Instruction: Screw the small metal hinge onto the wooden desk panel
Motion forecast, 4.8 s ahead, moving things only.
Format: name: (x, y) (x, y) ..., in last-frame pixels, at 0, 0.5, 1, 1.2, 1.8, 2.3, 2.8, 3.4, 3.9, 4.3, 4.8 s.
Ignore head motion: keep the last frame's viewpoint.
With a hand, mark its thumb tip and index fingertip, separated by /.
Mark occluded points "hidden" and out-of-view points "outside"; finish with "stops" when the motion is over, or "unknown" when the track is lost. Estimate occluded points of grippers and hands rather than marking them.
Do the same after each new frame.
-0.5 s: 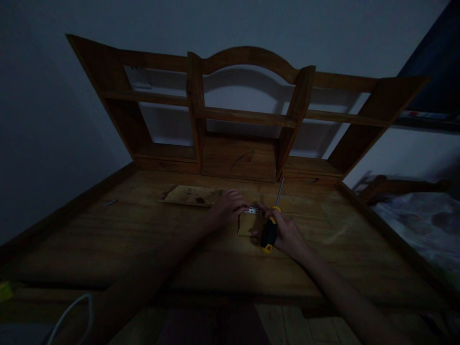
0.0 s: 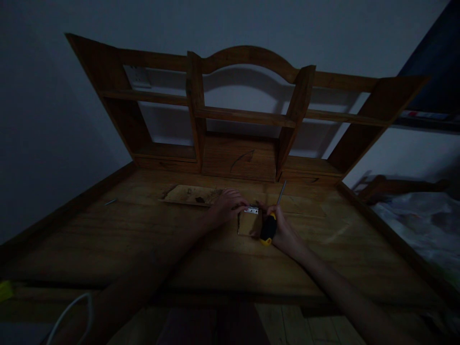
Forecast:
yellow and black screwdriver: (272, 218) (275, 215) (278, 211) (278, 212) (292, 206) (296, 139) (267, 167) (265, 171) (263, 172) (258, 170) (257, 174)

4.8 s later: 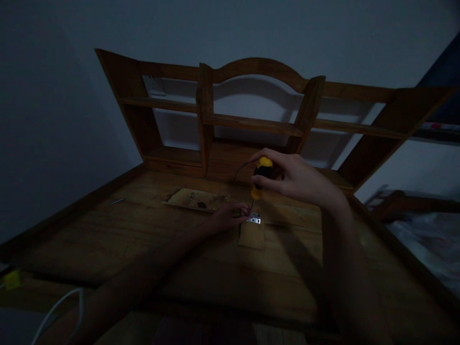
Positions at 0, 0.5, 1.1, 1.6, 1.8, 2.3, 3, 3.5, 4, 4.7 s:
right hand: (255, 179)/(252, 165) (250, 178)/(248, 165) (247, 171)/(251, 163) (252, 171)/(249, 159) (254, 171)/(248, 160) (256, 171)/(247, 163) (255, 164)/(248, 158) (254, 169)/(247, 156) (254, 170)/(246, 157) (254, 166)/(248, 160)

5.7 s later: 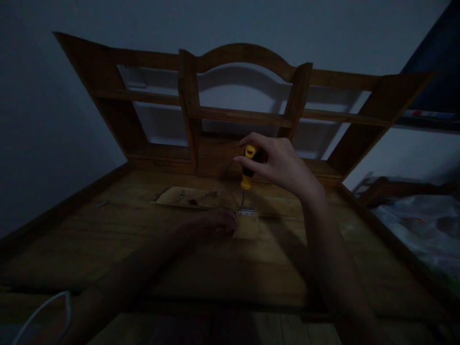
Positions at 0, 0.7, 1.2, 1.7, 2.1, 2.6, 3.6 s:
right hand: (239, 160)/(239, 150) (242, 161)/(233, 146) (242, 158)/(230, 139) (243, 159)/(230, 137) (240, 159)/(229, 138) (242, 155)/(235, 142) (239, 154)/(234, 144)

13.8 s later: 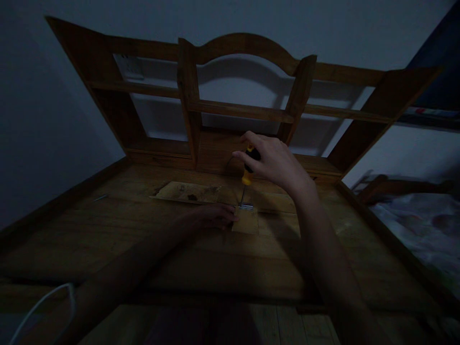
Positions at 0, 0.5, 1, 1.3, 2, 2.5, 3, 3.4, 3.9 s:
right hand: (240, 154)/(238, 143) (242, 157)/(235, 143) (244, 162)/(234, 142) (244, 163)/(234, 142) (239, 157)/(240, 143) (239, 150)/(239, 149) (241, 150)/(242, 142) (245, 149)/(242, 144) (242, 152)/(240, 144)

